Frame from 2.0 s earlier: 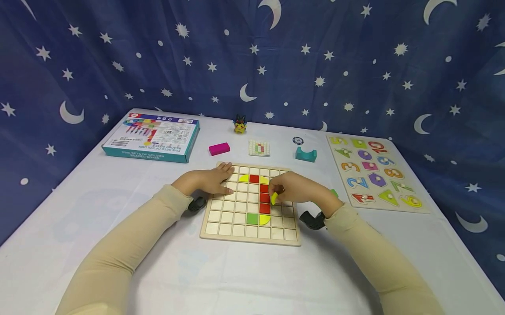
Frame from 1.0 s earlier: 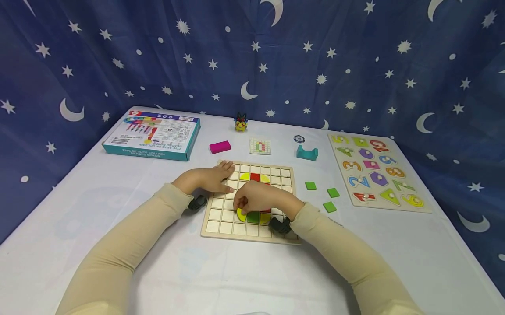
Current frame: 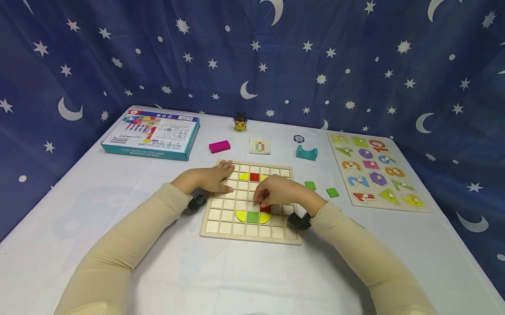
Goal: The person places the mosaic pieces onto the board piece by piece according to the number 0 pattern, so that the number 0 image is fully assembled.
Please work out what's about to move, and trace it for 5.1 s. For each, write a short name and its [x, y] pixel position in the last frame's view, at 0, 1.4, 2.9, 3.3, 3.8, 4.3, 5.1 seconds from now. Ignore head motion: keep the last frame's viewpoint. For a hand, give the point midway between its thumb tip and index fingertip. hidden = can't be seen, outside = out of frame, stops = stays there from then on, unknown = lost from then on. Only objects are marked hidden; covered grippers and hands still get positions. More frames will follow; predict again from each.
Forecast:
green square tile: hidden [321, 207] [243, 184] stops
right hand: [257, 205] [317, 208] [241, 182] [239, 184] [246, 179] [296, 182] [307, 187]

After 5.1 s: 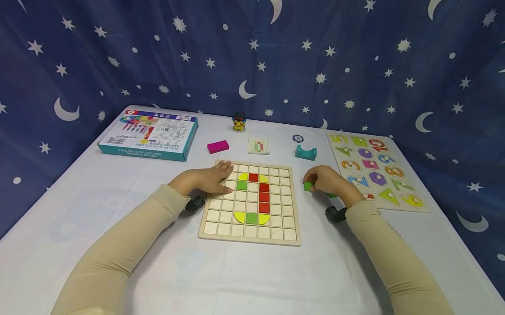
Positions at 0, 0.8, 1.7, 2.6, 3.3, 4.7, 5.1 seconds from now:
green square tile: [309, 186] [293, 182] [240, 193] stops
green square tile: [331, 193] [331, 193] [331, 193] hidden [329, 191] [316, 197] [284, 195]
right hand: [306, 187] [291, 179] [239, 189] [273, 184] [324, 192] [313, 197] [282, 195]

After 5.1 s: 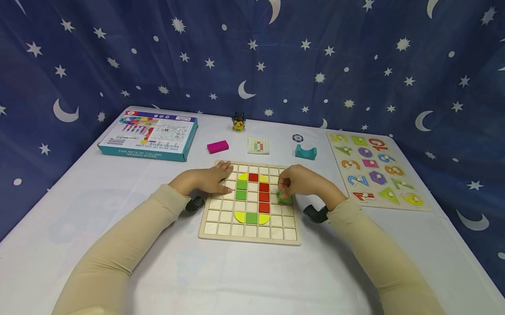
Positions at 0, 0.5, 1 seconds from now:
green square tile: [283, 195] [245, 200] hidden
right hand: [282, 195] [242, 196] unknown

